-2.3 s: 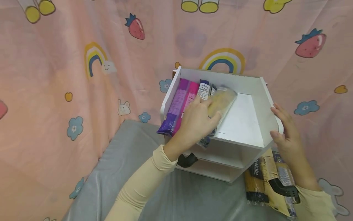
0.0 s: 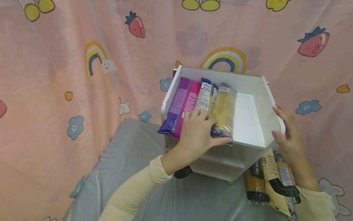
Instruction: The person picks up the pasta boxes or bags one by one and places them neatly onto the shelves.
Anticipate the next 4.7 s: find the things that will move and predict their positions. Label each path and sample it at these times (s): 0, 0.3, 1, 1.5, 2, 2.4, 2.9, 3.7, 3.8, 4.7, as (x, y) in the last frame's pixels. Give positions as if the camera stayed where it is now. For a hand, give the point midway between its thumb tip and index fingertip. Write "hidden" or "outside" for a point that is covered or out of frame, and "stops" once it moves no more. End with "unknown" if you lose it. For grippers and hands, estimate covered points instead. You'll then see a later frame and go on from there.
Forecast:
spaghetti bag with blue ends and white labels: (285, 175) (285, 175) (285, 175) (285, 175) (285, 175) (285, 175) (285, 175) (285, 175) (285, 175) (289, 181)
left hand: (228, 132) (230, 135) (228, 132) (209, 115) (179, 100) (174, 104) stops
right hand: (276, 118) (276, 119) (277, 118) (276, 118) (276, 118) (277, 118) (289, 119) (299, 162) (300, 168) (294, 183)

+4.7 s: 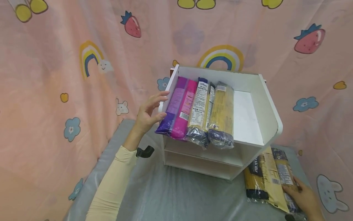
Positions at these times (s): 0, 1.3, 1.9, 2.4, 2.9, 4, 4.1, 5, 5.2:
spaghetti bag with blue ends and white labels: (286, 179) (290, 180) (295, 171) (301, 166) (309, 155) (315, 117) (312, 114) (271, 107) (267, 109)
right hand: (292, 180) (301, 181) (307, 172) (313, 166) (321, 153) (323, 111) (321, 107) (279, 94) (275, 95)

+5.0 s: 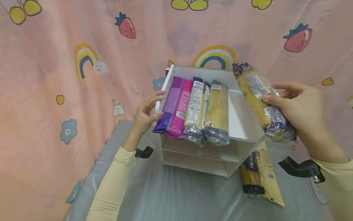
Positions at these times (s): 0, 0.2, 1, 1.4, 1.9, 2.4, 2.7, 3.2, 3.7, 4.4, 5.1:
spaghetti bag with blue ends and white labels: (263, 103) (259, 104) (239, 117) (240, 117) (239, 116) (240, 115) stops
right hand: (271, 91) (267, 92) (245, 110) (244, 120) (237, 123) (241, 135) (242, 134) (256, 127) (289, 118) (284, 135) (278, 158)

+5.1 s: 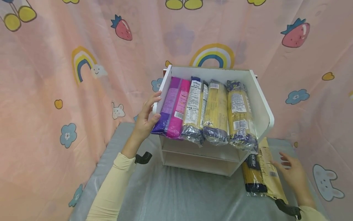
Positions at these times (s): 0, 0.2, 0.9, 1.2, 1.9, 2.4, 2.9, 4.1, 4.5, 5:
pale yellow pasta bag: (269, 170) (269, 170) (268, 168) (268, 168) (268, 167) (273, 165) (284, 154) (301, 125) (298, 113) (289, 101)
right hand: (280, 156) (276, 162) (271, 167) (271, 166) (272, 166) (280, 164) (291, 154) (318, 124) (316, 113) (310, 101)

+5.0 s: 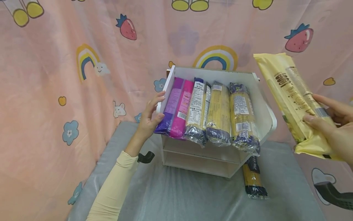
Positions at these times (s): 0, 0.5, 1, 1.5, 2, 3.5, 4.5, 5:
pale yellow pasta bag: (292, 104) (279, 96) (265, 105) (245, 120) (227, 134) (203, 181) (225, 173) (236, 173)
right hand: (313, 105) (300, 98) (287, 107) (269, 125) (254, 144) (225, 187) (237, 175) (245, 171)

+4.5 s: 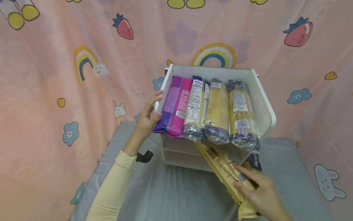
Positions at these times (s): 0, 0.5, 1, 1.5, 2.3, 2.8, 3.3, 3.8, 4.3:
pale yellow pasta bag: (225, 171) (237, 171) (238, 172) (236, 169) (234, 169) (233, 164) (232, 157) (231, 155) (231, 154)
right hand: (237, 173) (246, 169) (245, 170) (240, 170) (237, 178) (237, 180) (241, 176) (241, 172) (239, 169)

